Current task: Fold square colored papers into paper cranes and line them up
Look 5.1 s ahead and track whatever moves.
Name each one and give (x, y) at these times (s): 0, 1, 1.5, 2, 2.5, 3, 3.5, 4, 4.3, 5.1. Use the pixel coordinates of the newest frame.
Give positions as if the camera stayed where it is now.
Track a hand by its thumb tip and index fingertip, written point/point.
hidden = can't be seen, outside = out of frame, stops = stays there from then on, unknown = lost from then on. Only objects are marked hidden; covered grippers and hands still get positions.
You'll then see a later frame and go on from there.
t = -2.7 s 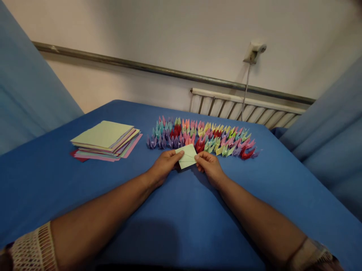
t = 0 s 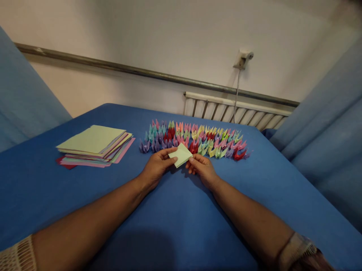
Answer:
pale green folded origami paper: (181, 155) (186, 160) (181, 163) (181, 168) (181, 165) (181, 161) (183, 162) (182, 162) (182, 166) (185, 170)
left hand: (181, 158)/(178, 149) (186, 168)/(184, 156) (177, 163)/(179, 156) (180, 161)/(180, 161) (174, 160)/(175, 157) (177, 157)/(173, 152) (173, 150)/(174, 149) (182, 157)/(179, 158) (184, 161)/(182, 161) (189, 172)/(186, 163)
right hand: (189, 158)/(189, 164) (186, 164)/(186, 164) (184, 165)/(186, 170) (184, 165)/(186, 152) (189, 164)/(184, 161) (189, 163)/(187, 161) (189, 162)/(193, 151) (182, 167)/(186, 163) (184, 164)/(187, 168) (189, 159)/(193, 161)

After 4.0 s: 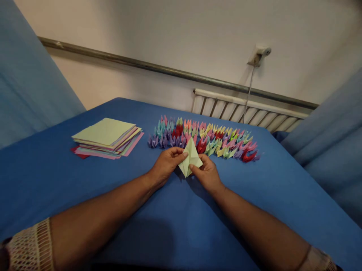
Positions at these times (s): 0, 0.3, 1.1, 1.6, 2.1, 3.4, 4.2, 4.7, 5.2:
pale green folded origami paper: (189, 158) (189, 162) (193, 167) (194, 157) (186, 170) (195, 170) stops
left hand: (190, 153)/(187, 155) (192, 158)/(189, 157) (197, 169)/(194, 159) (189, 157)/(186, 152) (179, 167)/(185, 159) (195, 171)/(191, 174) (194, 171)/(190, 173) (194, 171)/(197, 170) (196, 171)/(196, 170)
right hand: (190, 164)/(193, 159) (192, 160)/(194, 165) (198, 156)/(200, 158) (203, 152)/(205, 154) (200, 170)/(201, 170) (209, 187)/(199, 175) (208, 185)/(201, 173) (208, 186)/(204, 173) (208, 185)/(201, 173)

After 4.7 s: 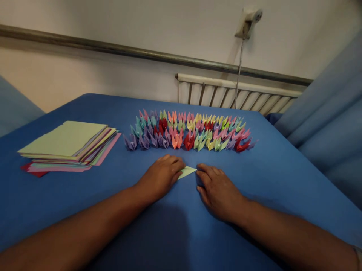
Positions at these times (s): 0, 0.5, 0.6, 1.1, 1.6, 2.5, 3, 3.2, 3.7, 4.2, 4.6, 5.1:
pale green folded origami paper: (185, 172) (186, 172) (186, 172) (185, 172) (185, 172) (181, 170) (178, 171) (176, 172) (181, 171) (179, 163) (183, 165) (185, 168)
left hand: (183, 172)/(187, 170) (185, 172)/(185, 170) (185, 173)/(187, 169) (182, 171)/(183, 172) (182, 173)/(183, 174) (177, 182)/(183, 174) (175, 188)/(180, 176) (173, 188)/(180, 176) (174, 177)/(180, 173) (180, 164)/(184, 164) (185, 171)/(183, 175) (172, 164)/(166, 144)
right hand: (200, 187)/(195, 172) (199, 186)/(191, 174) (198, 186)/(190, 173) (198, 185)/(191, 172) (198, 185)/(197, 172) (192, 191)/(193, 168) (183, 188)/(186, 162) (174, 191)/(182, 165) (187, 186)/(189, 166) (181, 180)/(180, 170) (190, 166)/(192, 165) (190, 169)/(193, 163)

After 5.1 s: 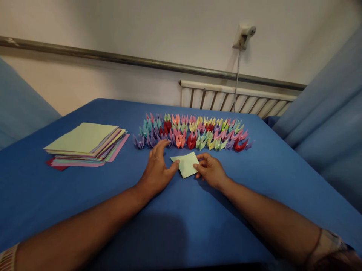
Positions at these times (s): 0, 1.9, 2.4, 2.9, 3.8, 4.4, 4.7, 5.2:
right hand: (192, 166)/(195, 161) (199, 181)/(193, 174) (200, 180)/(194, 173) (198, 180)/(194, 173) (199, 173)/(199, 174) (202, 169)/(200, 170) (202, 176)/(195, 175) (196, 165)/(189, 158)

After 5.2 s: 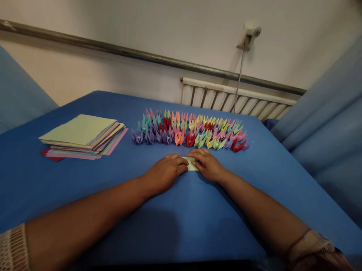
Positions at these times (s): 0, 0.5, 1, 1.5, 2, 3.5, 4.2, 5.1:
pale green folded origami paper: (191, 164) (185, 168) (185, 165) (185, 170) (178, 173) (182, 172) (181, 171) (176, 173)
left hand: (186, 172)/(190, 172) (186, 178)/(184, 174) (183, 182)/(186, 180) (176, 178)/(179, 185) (168, 174)/(173, 174) (180, 183)/(181, 178) (177, 174)/(182, 171) unknown
right hand: (193, 163)/(186, 156) (191, 171)/(187, 169) (197, 168)/(188, 164) (193, 176)/(184, 167) (179, 183)/(176, 169) (186, 175)/(179, 171) (187, 171)/(181, 169) (179, 181)/(177, 174)

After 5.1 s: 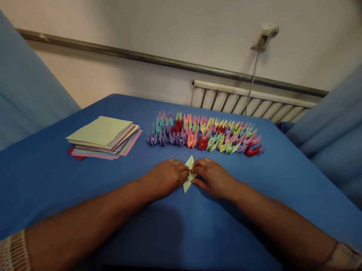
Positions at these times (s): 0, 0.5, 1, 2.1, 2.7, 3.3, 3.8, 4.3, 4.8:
pale green folded origami paper: (189, 174) (189, 174) (188, 175) (187, 175) (186, 174) (187, 174) (191, 164) (198, 158) (194, 155)
right hand: (192, 183)/(190, 175) (194, 171)/(196, 174) (198, 176)/(190, 170) (193, 169)/(194, 169) (192, 172)/(195, 166) (192, 173)/(194, 165) (194, 162)/(192, 158) (209, 152)/(213, 141) (197, 157)/(201, 164)

